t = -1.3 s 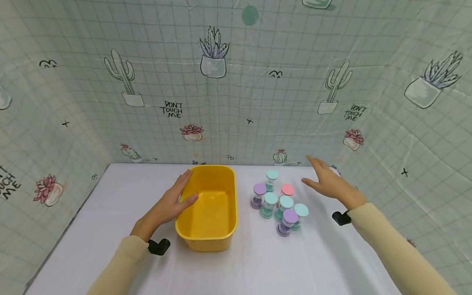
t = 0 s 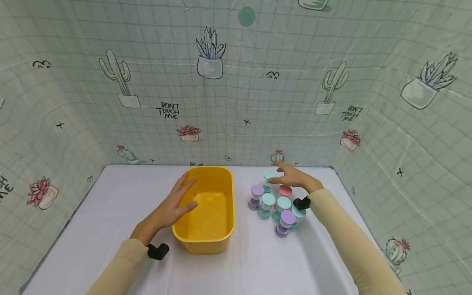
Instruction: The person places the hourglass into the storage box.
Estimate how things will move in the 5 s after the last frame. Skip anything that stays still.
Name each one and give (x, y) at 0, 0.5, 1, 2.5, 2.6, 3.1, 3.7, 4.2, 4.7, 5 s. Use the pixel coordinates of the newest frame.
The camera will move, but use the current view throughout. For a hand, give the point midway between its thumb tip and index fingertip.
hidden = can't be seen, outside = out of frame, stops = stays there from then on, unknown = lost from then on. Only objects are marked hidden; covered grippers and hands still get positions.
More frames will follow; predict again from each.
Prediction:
mint green hourglass: (268, 182) (268, 182) (269, 182) (267, 181) (266, 180) (259, 170) (234, 154) (209, 168) (205, 182) (204, 189)
right hand: (271, 171) (267, 174) (268, 175) (265, 177) (264, 176) (256, 165) (231, 148) (207, 163) (204, 178) (202, 184)

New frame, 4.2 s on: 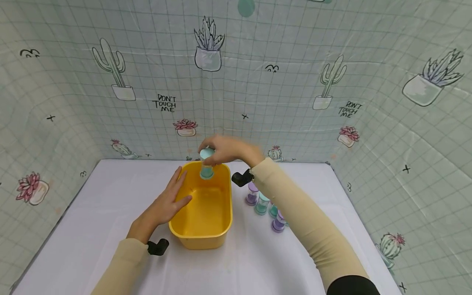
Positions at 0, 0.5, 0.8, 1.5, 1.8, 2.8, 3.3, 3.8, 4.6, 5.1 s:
mint green hourglass: (206, 163) (202, 178) (201, 184) stops
right hand: (204, 158) (201, 174) (198, 179) (194, 182) (195, 183) (211, 177) (256, 176) (285, 183) (283, 185) (278, 188)

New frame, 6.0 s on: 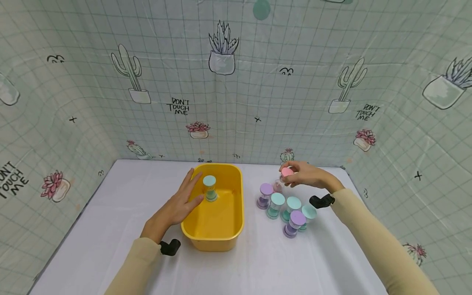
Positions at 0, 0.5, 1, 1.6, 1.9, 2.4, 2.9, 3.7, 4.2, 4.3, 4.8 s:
pink hourglass: (283, 179) (273, 168) (249, 166) (226, 173) (224, 179) (223, 183) (224, 187) stops
right hand: (283, 176) (271, 163) (247, 160) (223, 169) (221, 177) (221, 183) (222, 186) (223, 179) (261, 174) (274, 177) (307, 196)

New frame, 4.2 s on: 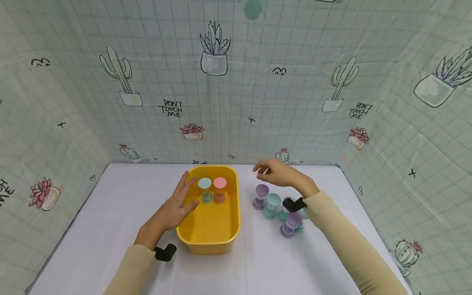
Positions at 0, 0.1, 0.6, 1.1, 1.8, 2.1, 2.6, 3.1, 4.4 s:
right hand: (256, 174) (269, 177) (303, 196) (304, 207) (301, 211) (301, 212) (302, 212) stops

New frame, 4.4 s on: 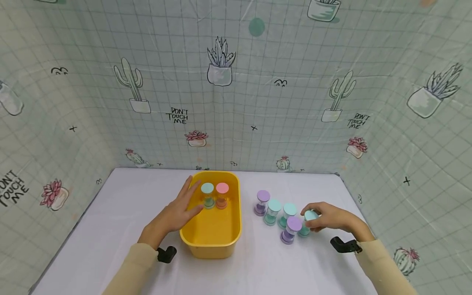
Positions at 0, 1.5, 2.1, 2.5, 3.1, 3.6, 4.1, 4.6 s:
mint green hourglass: (308, 224) (244, 176) (222, 191) (217, 198) (211, 208) (207, 209) stops
right hand: (303, 220) (240, 173) (219, 188) (214, 198) (208, 206) (205, 208) (204, 208) (204, 203)

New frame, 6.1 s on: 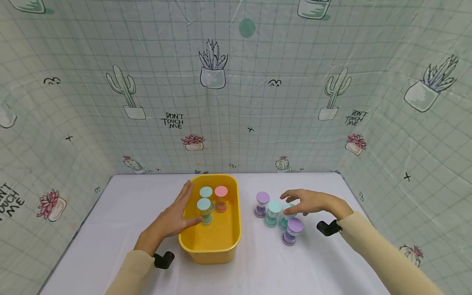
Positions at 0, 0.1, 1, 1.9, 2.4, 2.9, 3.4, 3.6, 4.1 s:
mint green hourglass: (288, 216) (288, 216) (288, 216) (286, 215) (285, 214) (286, 212) (293, 198) (295, 190) (287, 170)
right hand: (283, 205) (284, 207) (286, 208) (284, 211) (285, 211) (287, 207) (292, 197) (293, 186) (283, 166)

